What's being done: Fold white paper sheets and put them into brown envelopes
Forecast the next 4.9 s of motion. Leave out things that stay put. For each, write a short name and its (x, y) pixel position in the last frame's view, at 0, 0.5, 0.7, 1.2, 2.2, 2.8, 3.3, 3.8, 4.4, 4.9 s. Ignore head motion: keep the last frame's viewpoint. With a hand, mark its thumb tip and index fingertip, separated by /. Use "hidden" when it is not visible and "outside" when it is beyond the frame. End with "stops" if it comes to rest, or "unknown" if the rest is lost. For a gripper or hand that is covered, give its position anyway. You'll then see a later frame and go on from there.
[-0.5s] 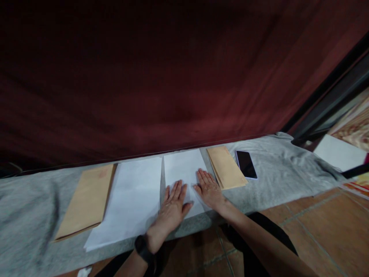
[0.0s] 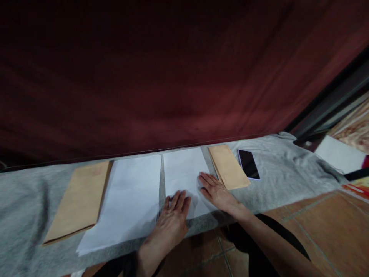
white paper sheet: (187, 178) (186, 180) (185, 184) (184, 182) (184, 172) stops
left hand: (179, 223)/(191, 200) (175, 205)/(178, 210) (174, 217)/(178, 209) (170, 188)/(171, 188) (165, 172)/(161, 171) (164, 171)/(161, 170) (166, 172)/(167, 165) (185, 176)/(177, 165) (178, 176)/(172, 166) (177, 178)/(177, 166)
right hand: (204, 190)/(199, 179) (218, 200)/(204, 194) (213, 197)/(209, 198) (207, 179)/(207, 178) (202, 166)/(203, 159) (186, 174)/(184, 166) (186, 176)/(185, 167) (189, 177)/(188, 166) (198, 174)/(200, 163) (178, 172)/(177, 163)

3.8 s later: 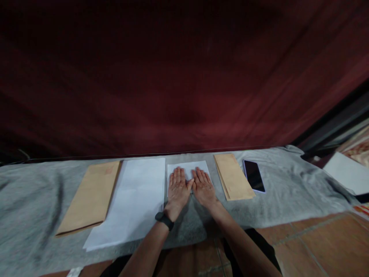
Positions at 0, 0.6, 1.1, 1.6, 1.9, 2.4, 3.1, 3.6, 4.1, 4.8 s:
white paper sheet: (189, 177) (188, 177) (189, 176) (189, 177) (189, 178) (190, 177) (189, 178) (193, 171) (200, 160) (192, 186)
left hand: (190, 181)/(183, 170) (183, 180)/(178, 170) (182, 183)/(182, 171) (181, 179)/(177, 169) (194, 181)/(193, 170) (184, 179)/(178, 169) (183, 178)/(181, 168) (178, 172)/(175, 160) (174, 163)/(167, 155) (178, 185)/(178, 180)
right hand: (194, 182)/(193, 171) (203, 180)/(205, 170) (184, 177)/(183, 168) (197, 175)/(201, 165) (198, 176)/(201, 166) (201, 178)/(205, 167) (191, 196)/(191, 181) (194, 190)/(191, 177) (211, 164)/(205, 161) (213, 175)/(211, 171)

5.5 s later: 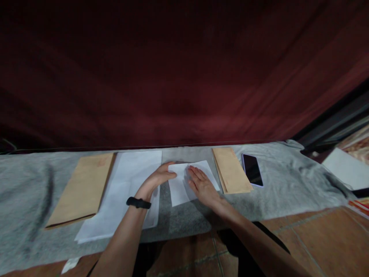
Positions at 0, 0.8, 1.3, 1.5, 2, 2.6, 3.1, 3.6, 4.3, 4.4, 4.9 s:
white paper sheet: (192, 182) (188, 177) stops
left hand: (177, 176)/(179, 171) (197, 186)/(190, 170) (188, 187)/(183, 173) (184, 186)/(180, 173) (189, 181)/(190, 167) (182, 174)/(179, 162) (183, 183)/(179, 167) (185, 200)/(182, 182) (192, 188)/(193, 172) (192, 187)/(193, 171) (184, 176)/(186, 164)
right hand: (190, 182)/(187, 170) (191, 188)/(187, 173) (196, 181)/(195, 170) (198, 181)/(201, 169) (190, 179)/(191, 167) (192, 172)/(196, 161) (198, 179)/(202, 165) (192, 199)/(194, 180) (190, 184)/(190, 171) (187, 183)/(187, 170) (188, 174)/(187, 166)

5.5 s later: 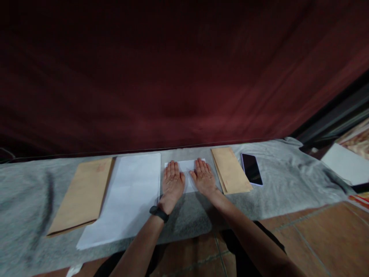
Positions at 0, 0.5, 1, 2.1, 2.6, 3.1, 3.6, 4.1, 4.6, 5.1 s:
white paper sheet: (187, 176) (187, 176) (187, 177) (185, 176) (186, 177) (186, 176) (188, 176) (201, 151) (192, 176) (193, 183)
left hand: (181, 175)/(176, 164) (178, 179)/(172, 167) (186, 179)/(184, 166) (188, 182)/(183, 168) (186, 181)/(183, 168) (182, 178)/(173, 168) (182, 179)/(175, 167) (187, 178)/(186, 162) (170, 179)/(174, 166) (187, 218)/(194, 195)
right hand: (191, 172)/(196, 162) (195, 172)/(203, 162) (192, 173)/(195, 162) (196, 176)/(201, 163) (191, 185)/(191, 172) (203, 176)/(206, 166) (204, 174)/(206, 170) (219, 157)/(218, 157) (204, 191)/(198, 190) (200, 203)/(194, 205)

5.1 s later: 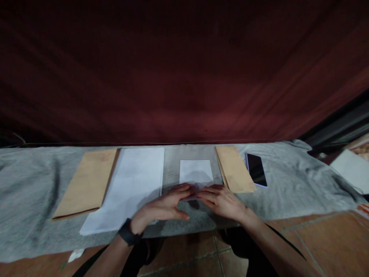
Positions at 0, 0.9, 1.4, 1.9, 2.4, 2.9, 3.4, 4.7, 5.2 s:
white paper sheet: (196, 179) (196, 174) (196, 171) stops
left hand: (188, 213)/(196, 191) (183, 177)/(182, 182) (181, 169)/(181, 173) (182, 166)/(180, 167) (185, 166)/(182, 164) (197, 174)/(189, 162) (189, 174)/(182, 163) (184, 174)/(179, 163) (200, 187)/(196, 171)
right hand: (202, 200)/(195, 201) (211, 177)/(210, 180) (210, 173)/(212, 167) (203, 173)/(202, 163) (193, 178)/(192, 166) (200, 175)/(201, 163) (200, 174)/(208, 163) (200, 176)/(206, 163) (204, 174)/(206, 163)

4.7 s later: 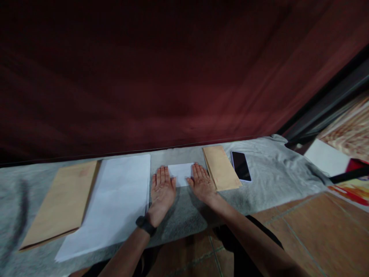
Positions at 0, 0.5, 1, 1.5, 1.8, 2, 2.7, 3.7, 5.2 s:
white paper sheet: (180, 175) (183, 175) (183, 174) (181, 168) (176, 168) (182, 174) (183, 179) stops
left hand: (172, 180)/(166, 169) (188, 190)/(184, 175) (184, 189)/(178, 175) (183, 180)/(181, 172) (175, 173)/(182, 174) (184, 180)/(191, 185) (183, 187)/(181, 173) (176, 186)/(172, 173) (187, 184)/(184, 171)
right hand: (188, 179)/(194, 166) (192, 177)/(194, 166) (196, 171)/(198, 163) (194, 162)/(189, 166) (195, 165)/(196, 160) (194, 171)/(196, 161) (190, 172)/(192, 161) (187, 185)/(192, 170) (188, 181)/(188, 169)

